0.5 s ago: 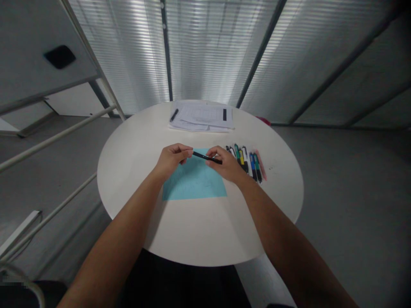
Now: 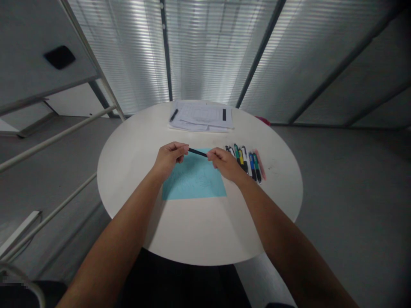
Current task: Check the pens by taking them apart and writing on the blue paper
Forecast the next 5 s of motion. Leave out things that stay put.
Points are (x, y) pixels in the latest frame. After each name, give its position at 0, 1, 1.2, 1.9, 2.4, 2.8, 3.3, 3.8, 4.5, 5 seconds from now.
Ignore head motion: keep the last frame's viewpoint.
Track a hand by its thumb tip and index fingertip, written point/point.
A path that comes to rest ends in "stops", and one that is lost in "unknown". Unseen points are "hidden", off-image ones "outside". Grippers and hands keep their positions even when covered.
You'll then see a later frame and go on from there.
black pen: (200, 153) (200, 150) (199, 150) (215, 149) (223, 149) (225, 149) (229, 150) (224, 156) (230, 152) (224, 159)
left hand: (189, 148)/(188, 149) (185, 145)/(184, 146) (185, 144)/(184, 147) (199, 161)/(199, 159) (187, 154)/(189, 156) (180, 154)/(181, 156) (181, 158)/(183, 157) stops
right hand: (208, 155)/(208, 159) (213, 148)/(214, 158) (212, 149)/(215, 156) (239, 134)/(215, 146) (246, 132)/(233, 147) (237, 135)/(233, 144) (224, 140)/(214, 152) (209, 158)/(208, 162) (219, 152)/(215, 155) (216, 148)/(217, 139)

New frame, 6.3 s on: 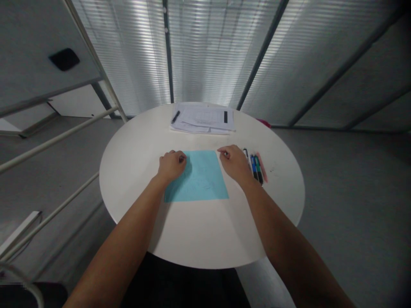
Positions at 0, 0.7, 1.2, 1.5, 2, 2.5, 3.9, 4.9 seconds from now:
left hand: (183, 160)/(185, 159) (192, 163)/(188, 151) (193, 164)/(188, 152) unknown
right hand: (223, 153)/(218, 152) (202, 167)/(203, 153) unknown

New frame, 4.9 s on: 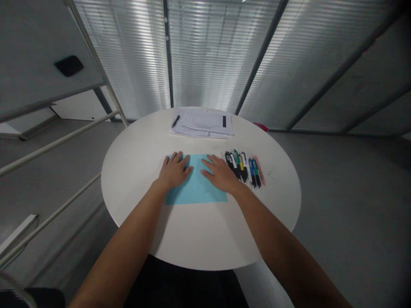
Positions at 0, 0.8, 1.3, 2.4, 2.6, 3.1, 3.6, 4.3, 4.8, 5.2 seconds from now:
blue sheet of paper: (196, 180) (196, 180) (196, 180) (196, 180) (196, 180) (196, 180) (196, 180) (196, 180) (196, 180) (190, 174)
bunch of assorted pens: (245, 169) (244, 164) (238, 164) (234, 165) (232, 169) (226, 164) (194, 158) (190, 160) (177, 156) (142, 152)
right hand: (202, 171)/(202, 160) (223, 164)/(239, 151) (229, 163)/(241, 154) (230, 168)/(237, 153) (228, 170)/(235, 153) (218, 161)/(221, 150) (191, 152)/(198, 141) (195, 147)/(199, 137) (195, 149)/(190, 145) (177, 175)/(180, 170)

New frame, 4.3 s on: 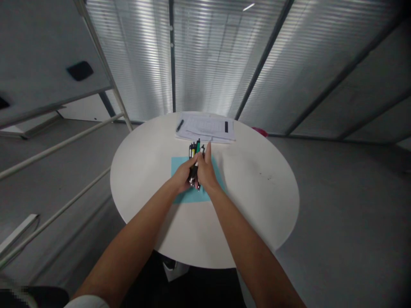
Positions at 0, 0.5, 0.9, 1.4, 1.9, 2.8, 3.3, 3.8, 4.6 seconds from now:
blue sheet of paper: (197, 180) (197, 180) (194, 177) (171, 160) (168, 157) stops
bunch of assorted pens: (196, 164) (184, 160) (151, 155) (140, 159) (141, 159) (146, 160) stops
left hand: (198, 154)/(207, 164) (192, 158)/(193, 161) (157, 158)/(152, 155) (143, 164)/(134, 158) (147, 160)/(136, 159) (147, 162)/(137, 155) (136, 165)/(135, 157) (126, 166)/(129, 160) (175, 247)/(180, 224)
right hand: (200, 152)/(203, 143) (200, 154)/(195, 150) (182, 177)/(185, 173) (161, 169)/(165, 158) (159, 166)/(160, 157) (160, 166)/(160, 160) (162, 166)/(161, 159) (183, 178)/(176, 173) (221, 224)/(219, 207)

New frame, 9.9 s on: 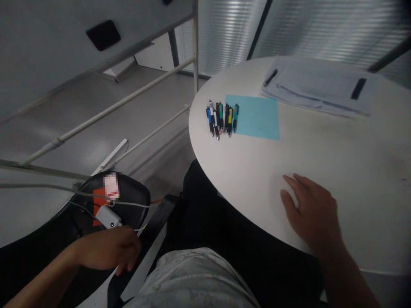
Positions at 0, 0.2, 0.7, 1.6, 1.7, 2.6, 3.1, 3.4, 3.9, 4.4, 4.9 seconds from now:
blue sheet of paper: (253, 116) (253, 116) (253, 116) (253, 116) (253, 116) (253, 116) (253, 116) (253, 116) (253, 116) (254, 117) (260, 122)
left hand: (133, 253)/(127, 265) (193, 265)/(203, 285) (256, 160)/(262, 148) (269, 166)/(268, 148) (269, 166)/(268, 147) (266, 166)/(266, 150) (246, 134)/(241, 119) (238, 132)/(233, 120) (238, 132)/(234, 120) stops
right hand: (283, 191)/(286, 178) (283, 192)/(285, 177) (297, 176)/(292, 166) (292, 167)/(298, 154) (292, 167)/(299, 154) (293, 169)/(297, 157) (293, 169)/(297, 156) (292, 169)/(297, 157) (291, 166)/(291, 153) (263, 150)/(261, 138) (269, 157)/(270, 145)

